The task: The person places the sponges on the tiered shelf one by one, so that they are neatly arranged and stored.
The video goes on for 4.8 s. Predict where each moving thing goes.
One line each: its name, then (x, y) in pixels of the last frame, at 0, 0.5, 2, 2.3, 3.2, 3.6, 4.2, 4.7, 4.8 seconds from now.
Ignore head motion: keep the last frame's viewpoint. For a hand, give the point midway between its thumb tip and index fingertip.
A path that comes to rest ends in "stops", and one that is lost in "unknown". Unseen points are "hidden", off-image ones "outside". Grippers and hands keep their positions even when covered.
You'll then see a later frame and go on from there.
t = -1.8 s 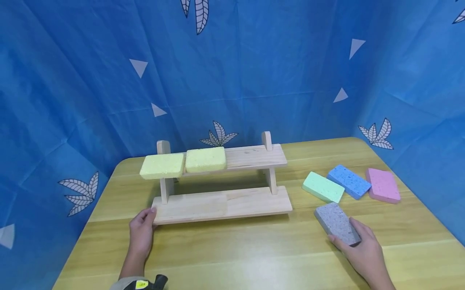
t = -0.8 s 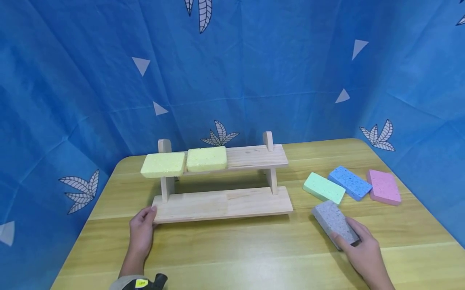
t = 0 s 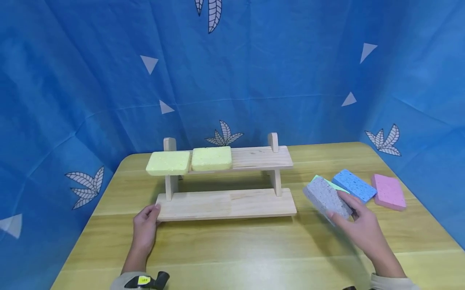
gray sponge: (326, 199) (303, 172) (254, 156) stops
right hand: (333, 199) (308, 172) (260, 154) (256, 154) (262, 146) (278, 149) (310, 157) (346, 166) (352, 169)

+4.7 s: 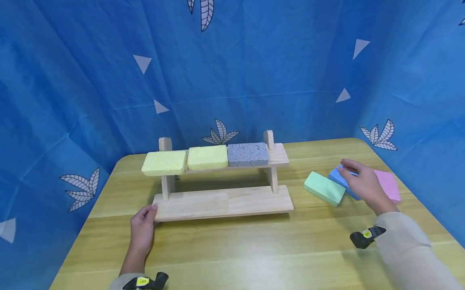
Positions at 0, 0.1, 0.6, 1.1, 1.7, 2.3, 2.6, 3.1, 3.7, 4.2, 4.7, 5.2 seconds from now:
pink sponge: (387, 185) (387, 185) (387, 185) (384, 184) (382, 184) (382, 186) (385, 185) (382, 189) (344, 182) (311, 189) (283, 197) (260, 199)
right hand: (340, 163) (346, 165) (375, 175) (387, 188) (385, 193) (387, 193) (393, 193) (393, 196) (359, 186) (325, 190) (295, 196) (272, 197)

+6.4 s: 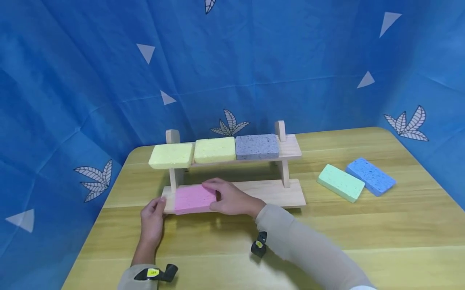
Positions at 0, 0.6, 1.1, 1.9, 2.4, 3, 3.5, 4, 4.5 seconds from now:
pink sponge: (195, 199) (183, 201) stops
right hand: (208, 193) (195, 194) (195, 198) (219, 197) (268, 197) (338, 177) (357, 181) (350, 185) (345, 181)

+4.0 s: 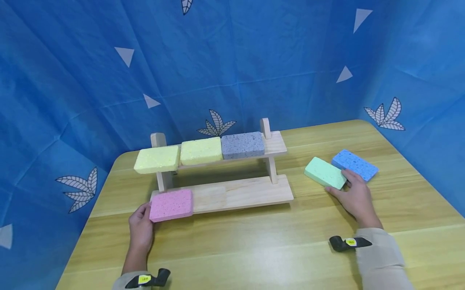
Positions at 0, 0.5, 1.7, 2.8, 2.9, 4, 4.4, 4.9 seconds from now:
green sponge: (325, 174) (319, 170) (285, 186) (243, 198) (238, 198) (211, 198) stops
right hand: (335, 177) (330, 174) (297, 187) (254, 197) (248, 197) (221, 197) (221, 197) (230, 193)

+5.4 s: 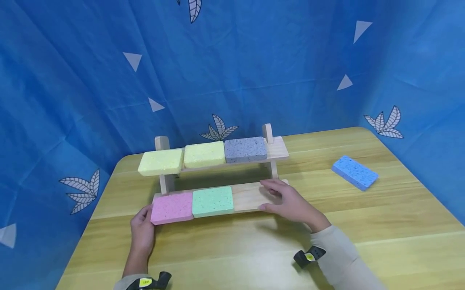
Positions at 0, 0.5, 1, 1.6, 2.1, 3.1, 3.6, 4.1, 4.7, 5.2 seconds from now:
blue sponge: (355, 173) (355, 173) (355, 173) (354, 173) (355, 173) (354, 172) (354, 172) (352, 173) (343, 179) (329, 176)
right hand: (261, 193) (296, 185) (334, 172) (361, 166) (372, 170) (365, 175) (367, 175) (365, 176) (356, 179) (342, 177)

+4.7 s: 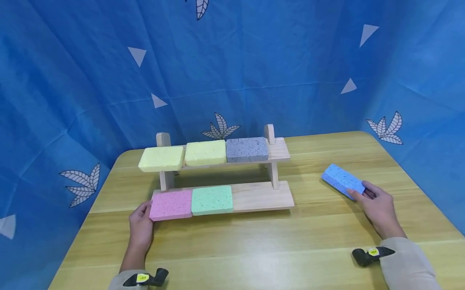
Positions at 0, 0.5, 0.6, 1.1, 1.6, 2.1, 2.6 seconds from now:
blue sponge: (344, 182) (329, 179) (326, 180) (318, 185) (294, 192) (263, 197) hidden
right hand: (356, 183) (343, 180) (340, 182) (332, 185) (307, 191) (276, 194) unknown

